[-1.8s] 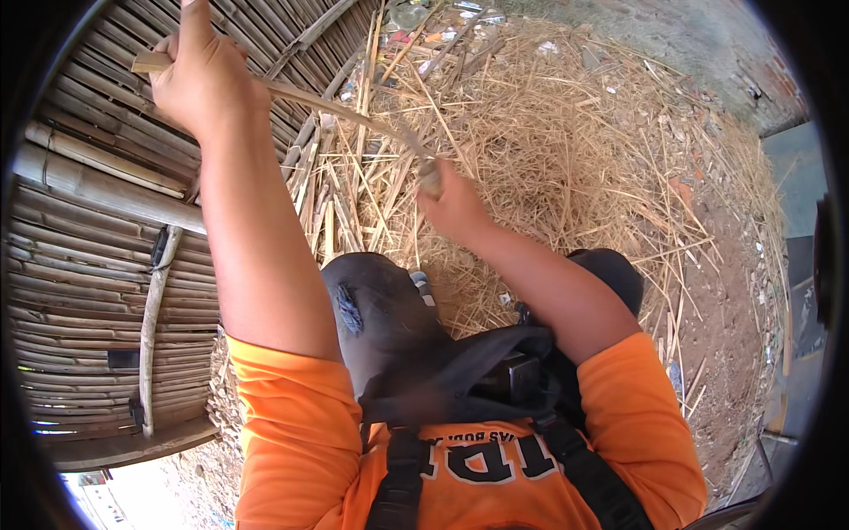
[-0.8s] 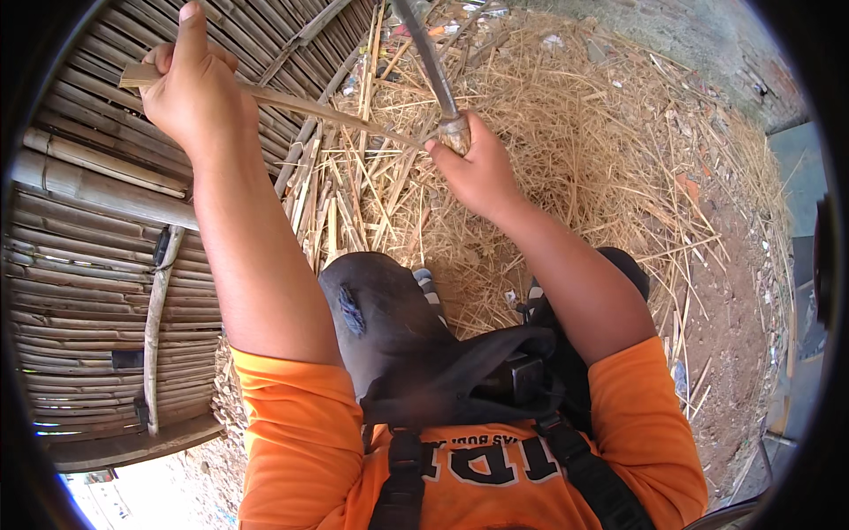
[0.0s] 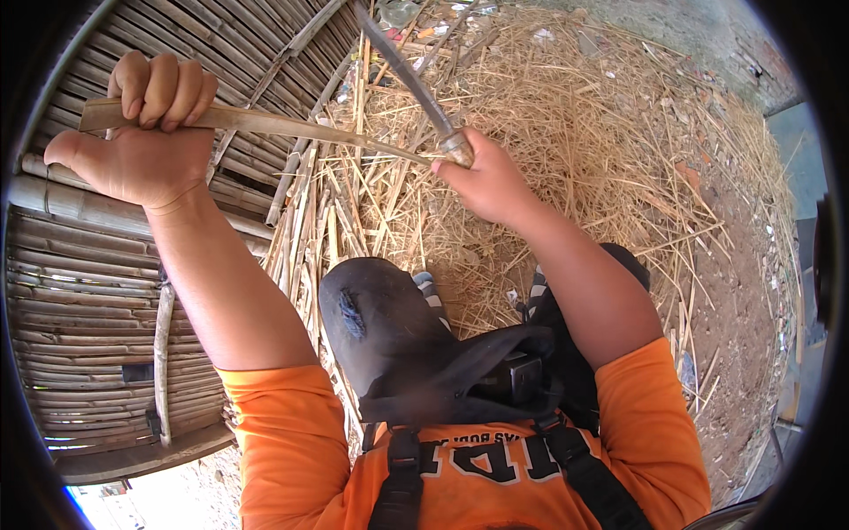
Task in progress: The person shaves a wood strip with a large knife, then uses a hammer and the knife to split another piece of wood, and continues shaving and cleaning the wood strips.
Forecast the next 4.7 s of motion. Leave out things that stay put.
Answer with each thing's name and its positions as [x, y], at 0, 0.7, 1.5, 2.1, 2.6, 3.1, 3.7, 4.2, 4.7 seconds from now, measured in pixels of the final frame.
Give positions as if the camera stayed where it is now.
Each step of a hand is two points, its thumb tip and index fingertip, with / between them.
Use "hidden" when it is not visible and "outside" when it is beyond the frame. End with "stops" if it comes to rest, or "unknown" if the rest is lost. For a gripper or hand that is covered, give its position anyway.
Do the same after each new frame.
long flat bamboo strip: [300, 129] [291, 133] [285, 159] [292, 153] [290, 145] [289, 145] [299, 147] [298, 148] [290, 150]
large knife with wooden handle: [419, 93] [396, 111] [350, 177] [376, 171] [359, 148] [371, 150] [374, 162] [380, 116] [372, 157]
left hand: [37, 167]/[129, 115] [177, 57]/[153, 105] [183, 86]/[164, 126] [197, 79]/[176, 132] [206, 88]/[174, 142] [199, 94]/[171, 149] [209, 75]/[180, 129] [120, 105]/[161, 125] [125, 112]/[154, 142]
right hand: [435, 166]/[447, 152] [411, 180]/[418, 162] [403, 219]/[403, 202] [413, 218]/[422, 199] [415, 206]/[418, 186] [408, 209]/[410, 185] [415, 224]/[418, 204] [406, 187]/[417, 173] [410, 211]/[413, 196]

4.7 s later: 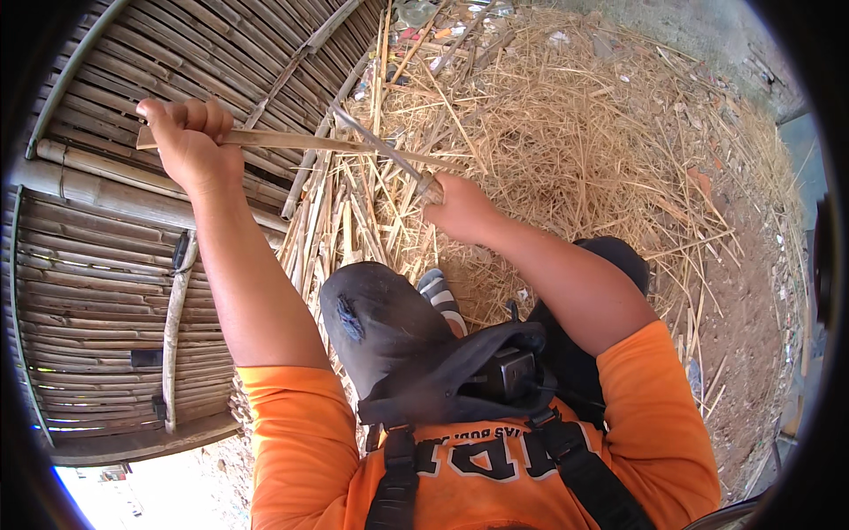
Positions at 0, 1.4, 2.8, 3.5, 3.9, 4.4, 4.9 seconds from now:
long flat bamboo strip: [313, 143] [307, 150] [311, 160] [309, 173] [309, 171] [311, 177] [308, 182]
large knife with wooden handle: [391, 154] [397, 143] [400, 169] [386, 145] [385, 176] [396, 185] [398, 190]
left hand: [152, 100]/[180, 129] [160, 107]/[186, 139] [157, 129]/[179, 162] [150, 157]/[178, 189] [155, 157]/[177, 185] [156, 156]/[180, 184] [161, 157]/[184, 187]
right hand: [426, 207]/[430, 193] [419, 200]/[423, 180] [439, 218]/[444, 205] [426, 204]/[431, 189] [430, 227]/[433, 211] stops

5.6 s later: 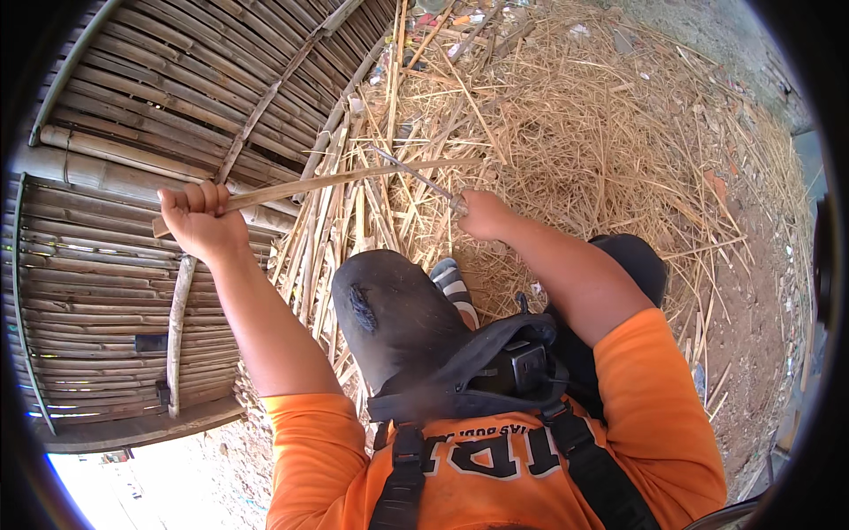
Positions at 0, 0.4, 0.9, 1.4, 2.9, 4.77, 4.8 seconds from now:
long flat bamboo strip: [318, 183] [351, 229] [349, 226] [388, 188] [446, 155] [426, 194] [426, 192]
large knife with wooden handle: [417, 175] [395, 163] [445, 110] [519, 78] [551, 60] [535, 62] [536, 59]
left hand: [158, 191]/[185, 214] [170, 316]/[214, 332] [121, 437]/[163, 442] [141, 370]/[152, 346] [399, 356]/[339, 274] [403, 400]/[318, 308] [403, 399]/[318, 307]
right hand: [462, 221]/[466, 208] [442, 216]/[442, 192] [438, 176]/[444, 164] [479, 128]/[489, 120] [505, 108]/[516, 101] [505, 117]/[510, 108] [504, 117]/[509, 108]

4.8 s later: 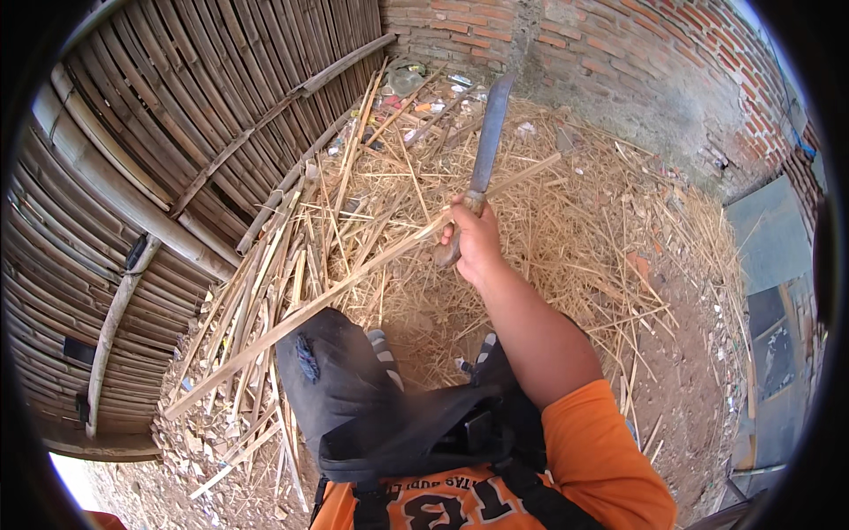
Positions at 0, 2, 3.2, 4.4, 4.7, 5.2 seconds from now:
long flat bamboo strip: [374, 262] [364, 248] [369, 241] [390, 245] [381, 243] [378, 240]
large knife with wooden handle: [486, 159] [390, 195] [335, 317] [381, 237] [383, 229] [372, 256]
left hand: [358, 425]/[297, 330] [293, 411]/[288, 420] [294, 414]/[287, 418] [295, 393]/[289, 402] stops
right hand: [450, 206]/[456, 199] [440, 243]/[442, 238] [401, 305]/[401, 297] [435, 272]/[433, 264] [434, 276]/[434, 266] [431, 283]/[429, 277]

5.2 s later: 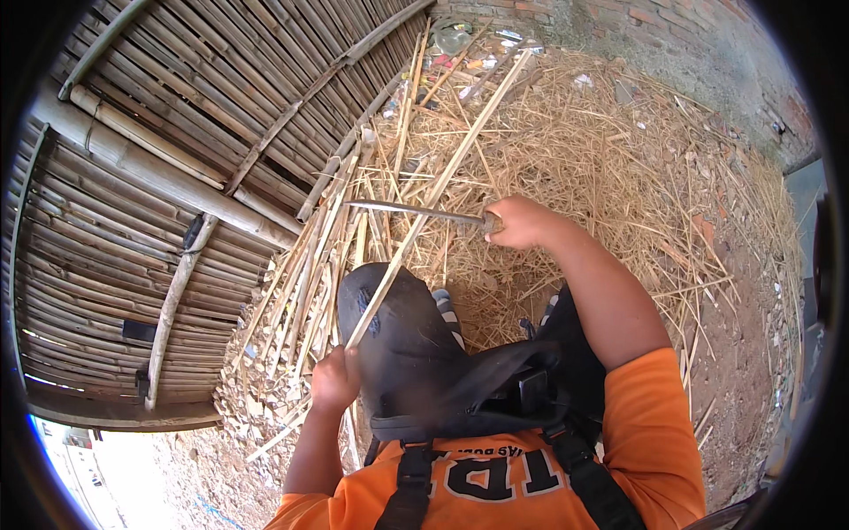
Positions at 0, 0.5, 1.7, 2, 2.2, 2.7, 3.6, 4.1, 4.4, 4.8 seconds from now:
long flat bamboo strip: [435, 196] [434, 200] [441, 201] [441, 198] [443, 200] [442, 200] [437, 201] [431, 212] [432, 214] [443, 213]
large knife with wooden handle: [428, 212] [424, 199] [419, 222] [422, 207] [422, 248] [424, 213] [455, 161] [427, 233] [435, 189] [442, 177]
left hand: [352, 350]/[347, 363] [347, 356]/[342, 366] [349, 357]/[344, 371] [348, 354]/[345, 369] [348, 356]/[345, 369] [352, 355]/[345, 364] [344, 370]/[342, 377] [345, 380]/[343, 388] [348, 378]/[344, 386] [361, 372]/[360, 372]
right hand: [490, 238]/[489, 231] [486, 237]/[484, 226] [478, 240]/[480, 235] [483, 233]/[485, 229] [483, 257]/[484, 250] [479, 240]/[481, 234] [501, 211]/[502, 208] [489, 239]/[492, 234] [493, 220]/[498, 215] [493, 216]/[499, 212]

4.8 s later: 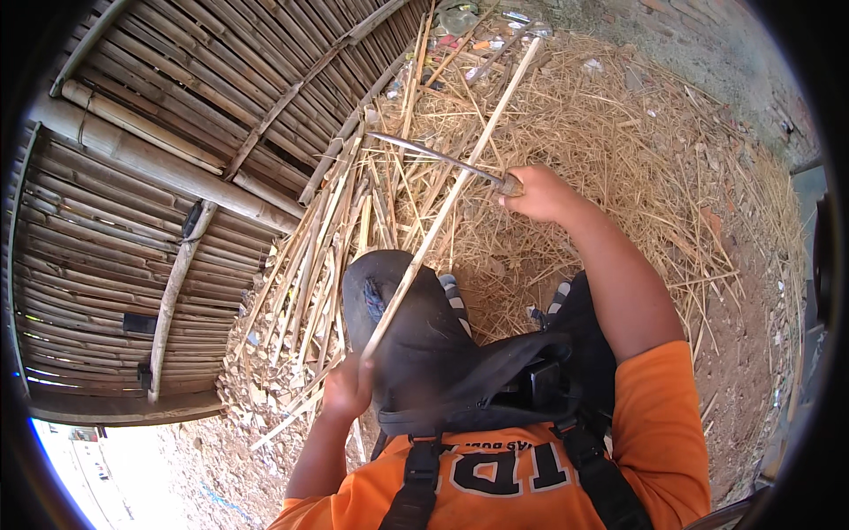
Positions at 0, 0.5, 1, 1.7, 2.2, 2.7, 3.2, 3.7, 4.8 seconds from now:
long flat bamboo strip: [451, 197] [446, 197] [464, 155] [494, 157] [470, 170] [443, 160] [454, 70] outside [680, 14]
large knife with wooden handle: [451, 160] [435, 189] [405, 252] [504, 90] [563, 89] [566, 99] [547, 74] [654, 23] hidden
left hand: [367, 363]/[365, 363] [370, 363]/[362, 367] [388, 325]/[385, 339] [391, 289]/[367, 291] [193, 323]/[192, 260] [200, 224]/[199, 186] outside [501, 49]/[464, 32] [580, 122]/[563, 98]
right hand: [505, 201]/[510, 197] [492, 224]/[498, 219] [486, 239]/[483, 230] [497, 174]/[499, 172] [531, 134]/[532, 135] [537, 128]/[526, 124] [541, 145]/[544, 138] [606, 49]/[608, 65] unknown

